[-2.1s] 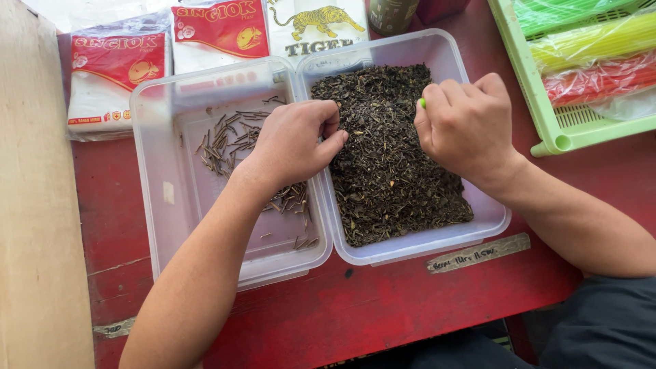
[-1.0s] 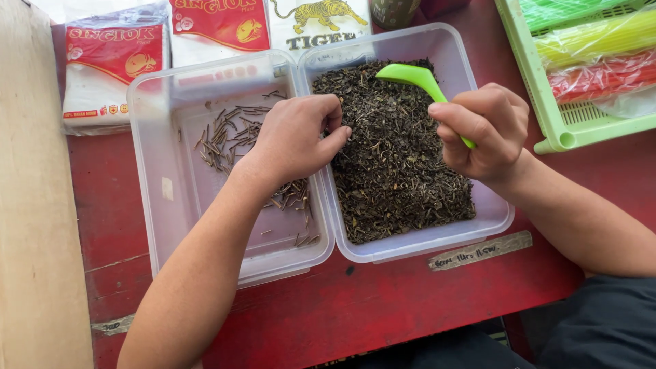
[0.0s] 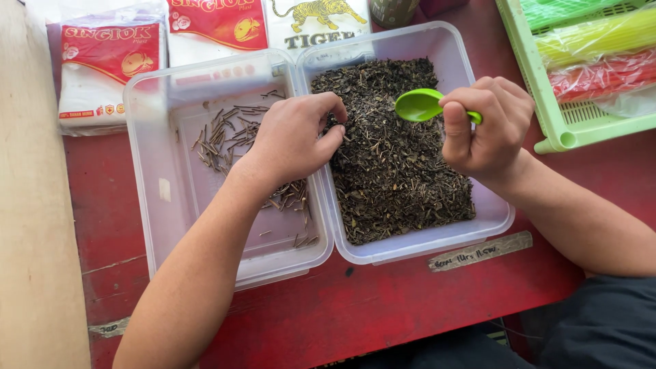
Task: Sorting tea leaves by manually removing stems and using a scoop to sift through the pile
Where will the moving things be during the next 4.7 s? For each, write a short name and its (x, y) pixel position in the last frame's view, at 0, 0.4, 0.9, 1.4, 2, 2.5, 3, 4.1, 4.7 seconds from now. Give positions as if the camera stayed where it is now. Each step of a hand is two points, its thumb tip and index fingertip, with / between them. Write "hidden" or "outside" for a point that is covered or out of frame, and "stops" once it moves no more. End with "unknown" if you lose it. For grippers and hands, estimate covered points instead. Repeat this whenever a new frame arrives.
green plastic spoon: (430, 104) (428, 112) (421, 98) (413, 94) (425, 69) (414, 90) (425, 78) (436, 193) (421, 131)
right hand: (449, 109)/(443, 103) (443, 100)/(444, 108) (441, 120)/(433, 106) (432, 123)/(423, 102) (432, 95)/(426, 87) (429, 102)/(429, 96) (432, 89)/(427, 84) (414, 182)/(431, 181) (415, 99)/(423, 107)

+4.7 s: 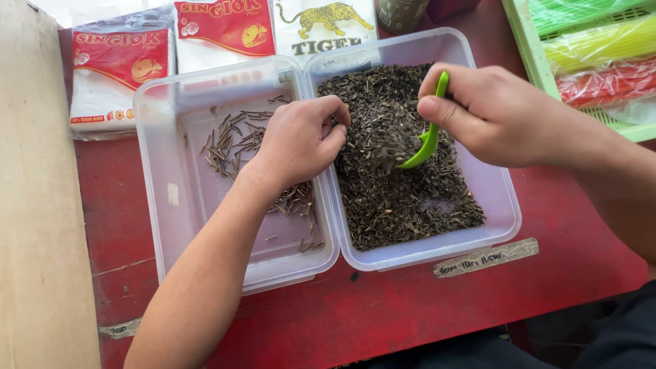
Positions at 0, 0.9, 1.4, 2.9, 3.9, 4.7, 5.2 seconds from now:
green plastic spoon: (429, 138) (428, 152) (425, 123) (418, 100) (425, 105) (456, 91) (453, 96)
left hand: (335, 130)/(345, 128) (334, 128)/(342, 127) (336, 127)/(343, 126) (337, 129)/(344, 127) (354, 124)/(343, 128) (349, 126)/(338, 131) (349, 126)/(338, 130)
right hand: (423, 107)/(431, 114) (411, 131)/(424, 130) (421, 107)/(428, 100) (432, 102)/(432, 90) (460, 80)/(449, 88) (472, 67)/(475, 67) (477, 61)/(470, 69)

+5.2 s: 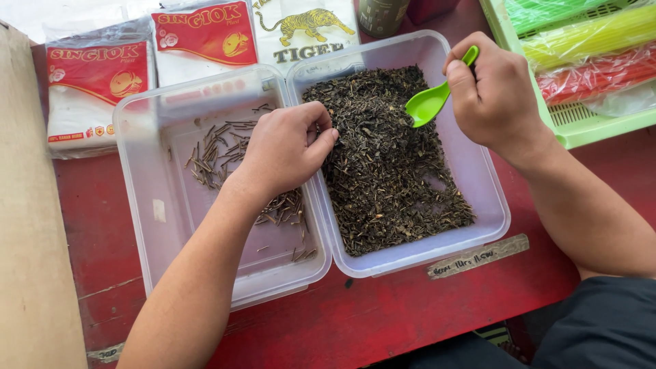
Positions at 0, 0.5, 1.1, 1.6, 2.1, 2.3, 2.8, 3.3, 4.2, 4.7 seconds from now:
green plastic spoon: (436, 98) (437, 104) (383, 113) (402, 103) (397, 109) (399, 112) (399, 116) (400, 113) (399, 118) (400, 118)
left hand: (334, 134)/(323, 137) (334, 133)/(322, 139) (347, 141)/(332, 144) (340, 143)/(333, 146) (332, 144)/(336, 139) (332, 141)/(337, 137) (334, 133)/(340, 136) (324, 133)/(333, 143) (326, 132)/(328, 144) (332, 128)/(338, 134)
right hand: (457, 63)/(451, 71) (468, 67)/(453, 74) (409, 79)/(402, 90) (430, 96)/(425, 94) (424, 137)/(410, 120) (428, 145)/(415, 128) (430, 145)/(419, 129) (431, 138)/(421, 124) (430, 144)/(420, 128) (431, 146)/(423, 129)

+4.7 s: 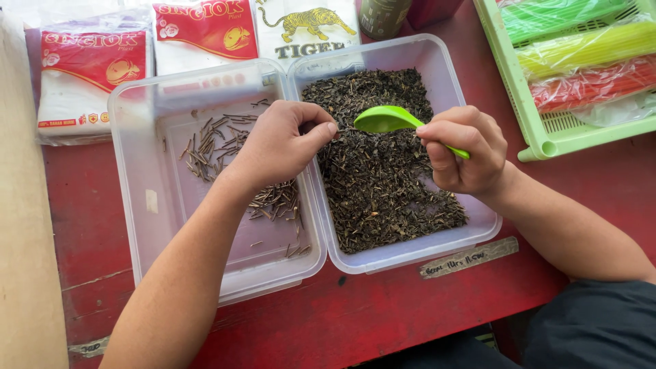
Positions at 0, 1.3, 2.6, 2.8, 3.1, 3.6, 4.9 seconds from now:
green plastic spoon: (401, 118) (398, 111) (405, 96) (402, 92) (414, 140) (411, 145) (401, 119)
right hand: (430, 146)/(423, 129) (436, 99)/(420, 100) (422, 125)/(414, 111) (414, 112)/(407, 99) (435, 167)/(423, 153) (435, 127)/(425, 134) (417, 148)/(404, 130)

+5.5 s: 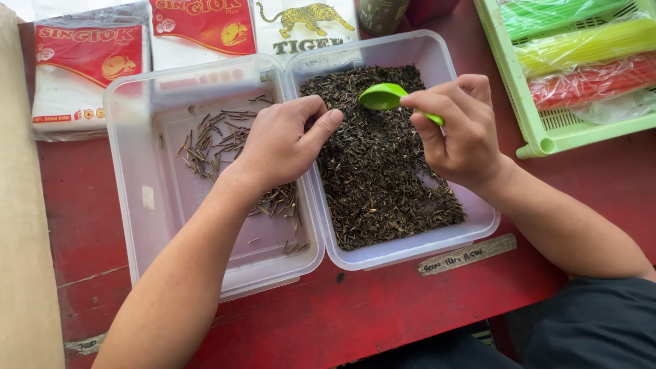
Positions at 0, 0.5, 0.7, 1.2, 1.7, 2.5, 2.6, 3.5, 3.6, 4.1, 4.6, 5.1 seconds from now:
green plastic spoon: (393, 97) (379, 128) (395, 126) (401, 125) (375, 96) (404, 71) (404, 74) (393, 109) (393, 112) (391, 117) (390, 117) (396, 109)
left hand: (339, 107)/(323, 132) (332, 111)/(321, 131) (326, 116)/(324, 125) (326, 125)/(326, 122) (326, 120)/(325, 121) (328, 126)/(322, 127) (328, 126)/(322, 126) (330, 125)/(328, 123) (331, 122)/(333, 122) (339, 131)/(341, 131) (336, 136)/(339, 134) (335, 137)/(338, 134)
right hand: (412, 117)/(403, 98) (407, 166)/(389, 145) (421, 160)/(404, 137) (428, 161)/(409, 135) (398, 126)/(383, 104) (422, 92)/(415, 75) (421, 91)/(415, 75) (418, 121)/(405, 109) (418, 125)/(404, 114) (422, 123)/(401, 113) (420, 124)/(400, 113) (428, 131)/(412, 110)

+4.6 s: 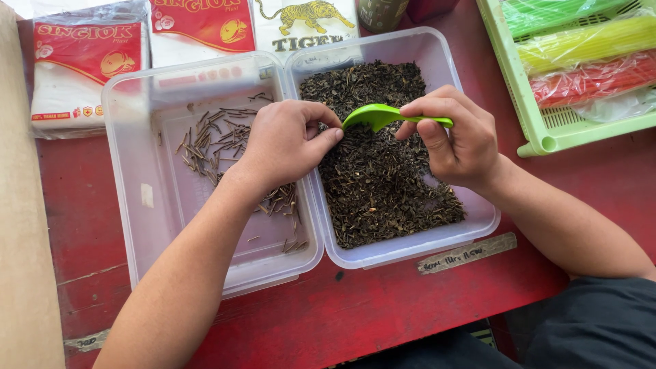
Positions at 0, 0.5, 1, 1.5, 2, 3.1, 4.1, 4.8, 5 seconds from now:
green plastic spoon: (390, 115) (396, 107) (397, 123) (387, 128) (392, 108) (412, 87) (400, 76) (422, 65) (419, 77)
left hand: (336, 134)/(339, 132) (335, 135)/(338, 132) (330, 118)/(331, 126) (326, 113)/(327, 126) (329, 121)/(328, 130) (277, 171)/(254, 191) (322, 116)/(304, 135) (325, 119)/(299, 139) (324, 121)/(297, 141)
right hand: (420, 122)/(400, 110) (428, 129)/(412, 108) (436, 162)/(421, 138) (420, 162)/(401, 139) (422, 129)/(407, 109) (431, 127)/(420, 102) (418, 101)/(405, 82) (436, 77)/(432, 65) (428, 78)/(431, 78)

